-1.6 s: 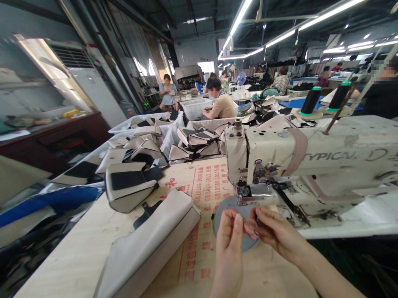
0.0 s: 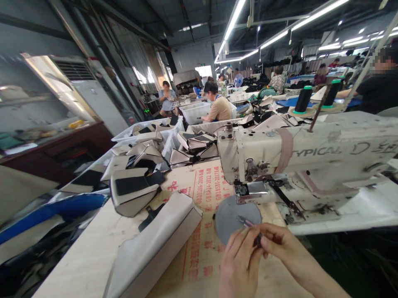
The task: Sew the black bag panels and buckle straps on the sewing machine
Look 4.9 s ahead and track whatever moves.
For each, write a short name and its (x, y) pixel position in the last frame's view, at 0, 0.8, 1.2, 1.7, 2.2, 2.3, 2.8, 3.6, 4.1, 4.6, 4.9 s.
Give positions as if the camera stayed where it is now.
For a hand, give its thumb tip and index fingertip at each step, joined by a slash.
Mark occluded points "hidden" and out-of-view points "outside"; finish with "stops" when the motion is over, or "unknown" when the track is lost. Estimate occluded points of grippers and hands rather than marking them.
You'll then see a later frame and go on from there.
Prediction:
metal bobbin case: (257, 240) (249, 241) (244, 237) (206, 244) (252, 248) (256, 247) (253, 248) (258, 251) (256, 250) (249, 247) (248, 250)
bobbin with black thread: hidden (264, 235) (263, 224) (345, 214) (256, 245) (258, 244) (253, 246) (259, 249) (257, 250) hidden hidden
left hand: (259, 250)/(260, 230) (255, 254)/(247, 232) (250, 244)/(246, 228) (212, 251)/(206, 237) (261, 263)/(250, 236) (264, 266)/(253, 237) (255, 252)/(247, 237) (256, 255)/(248, 245) (256, 251)/(246, 250) (251, 261)/(259, 249) (247, 257)/(246, 245)
right hand: (260, 241)/(254, 235) (270, 233)/(256, 230) (270, 219)/(257, 227) (340, 213)/(330, 225) (261, 256)/(261, 246) (259, 262)/(257, 249) (274, 270)/(261, 247) (275, 250)/(277, 258) (265, 265)/(253, 239) (256, 257)/(249, 241) (268, 255)/(266, 255)

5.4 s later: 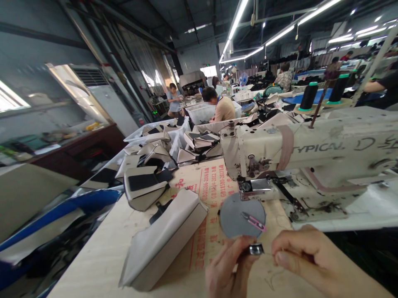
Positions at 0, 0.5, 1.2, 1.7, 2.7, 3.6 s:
metal bobbin case: (256, 249) (250, 233) (239, 207) (247, 191) hidden hidden
left hand: (256, 255)/(257, 245) (250, 241)/(251, 234) (242, 210)/(234, 200) (247, 201)/(247, 201) (242, 206)/(248, 200) (235, 193)/(238, 197)
right hand: (275, 263)/(278, 277) (263, 263)/(257, 265) (245, 209)/(245, 208) (249, 191)/(248, 191) (247, 182)/(248, 181) (251, 193)/(243, 189)

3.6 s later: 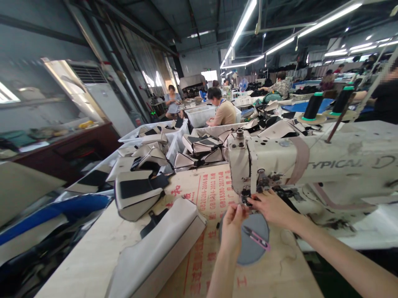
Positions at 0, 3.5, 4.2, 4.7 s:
pink thread snips: (256, 238) (256, 237) (253, 207) (263, 210)
left hand: (241, 209)/(243, 212) (236, 249)/(238, 254) unknown
right hand: (257, 207)/(248, 202) (260, 242)/(256, 233) (253, 206)/(256, 207) unknown

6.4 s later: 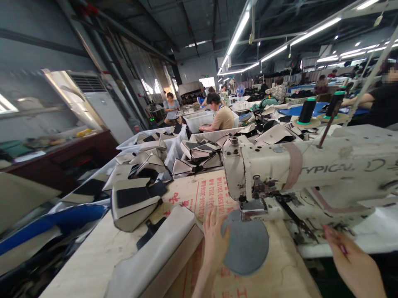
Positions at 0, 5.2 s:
pink thread snips: (341, 246) (270, 230)
grey and black bag panel with buckle strap: (159, 255) (251, 281)
left hand: (228, 226)/(228, 219) (222, 241)/(227, 252)

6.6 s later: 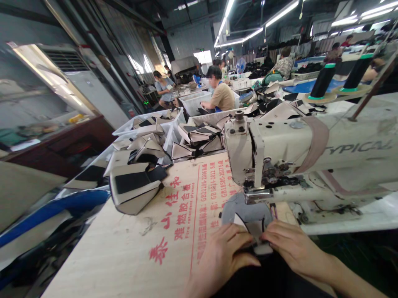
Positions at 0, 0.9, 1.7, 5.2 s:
grey and black bag panel with buckle strap: (258, 272) (262, 274) (263, 283) (217, 246)
left hand: (257, 256)/(255, 243) (254, 228)/(244, 241) (246, 252)/(251, 234) (245, 194)/(236, 202)
right hand: (272, 245)/(262, 243) (266, 244)/(263, 241) (267, 240)/(258, 235) (247, 205)/(241, 201)

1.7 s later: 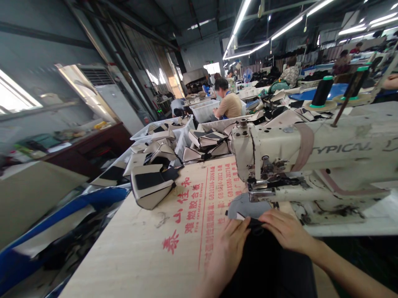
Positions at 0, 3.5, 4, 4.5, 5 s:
grey and black bag panel with buckle strap: (261, 261) (224, 232) (225, 224) stops
left hand: (248, 235)/(252, 221) (248, 190)/(240, 198) (245, 186)/(240, 198) stops
right hand: (266, 228)/(259, 224) (250, 198)/(245, 196) (250, 191)/(245, 191) stops

